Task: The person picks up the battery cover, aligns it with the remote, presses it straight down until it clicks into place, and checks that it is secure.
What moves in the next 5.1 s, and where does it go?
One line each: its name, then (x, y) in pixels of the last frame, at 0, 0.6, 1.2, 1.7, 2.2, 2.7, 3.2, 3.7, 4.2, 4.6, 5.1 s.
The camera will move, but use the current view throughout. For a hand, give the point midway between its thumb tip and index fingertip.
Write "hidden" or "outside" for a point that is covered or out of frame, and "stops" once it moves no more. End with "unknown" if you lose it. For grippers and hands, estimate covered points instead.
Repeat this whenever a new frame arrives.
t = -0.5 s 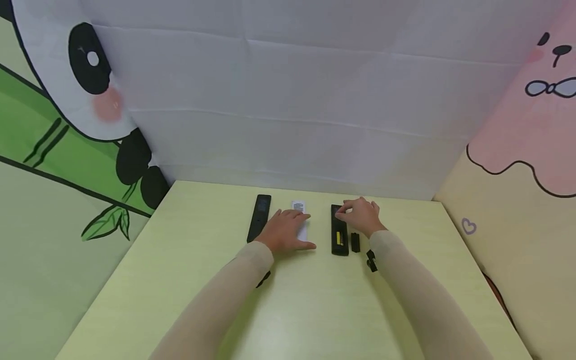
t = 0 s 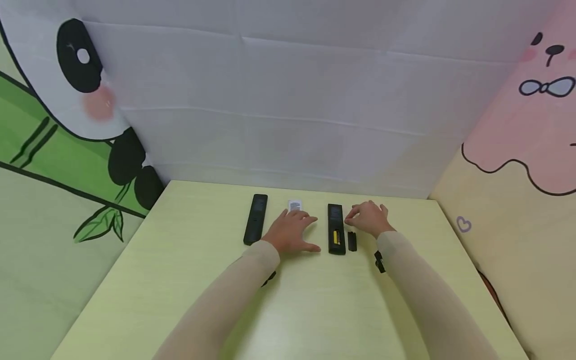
small black battery cover: (352, 241) (352, 241) (351, 243) (350, 243) (346, 240) (342, 237) (339, 236) stops
left hand: (310, 233) (321, 236) stops
right hand: (338, 222) (344, 232) (344, 233) (341, 232) (337, 229) (335, 225) (332, 224) stops

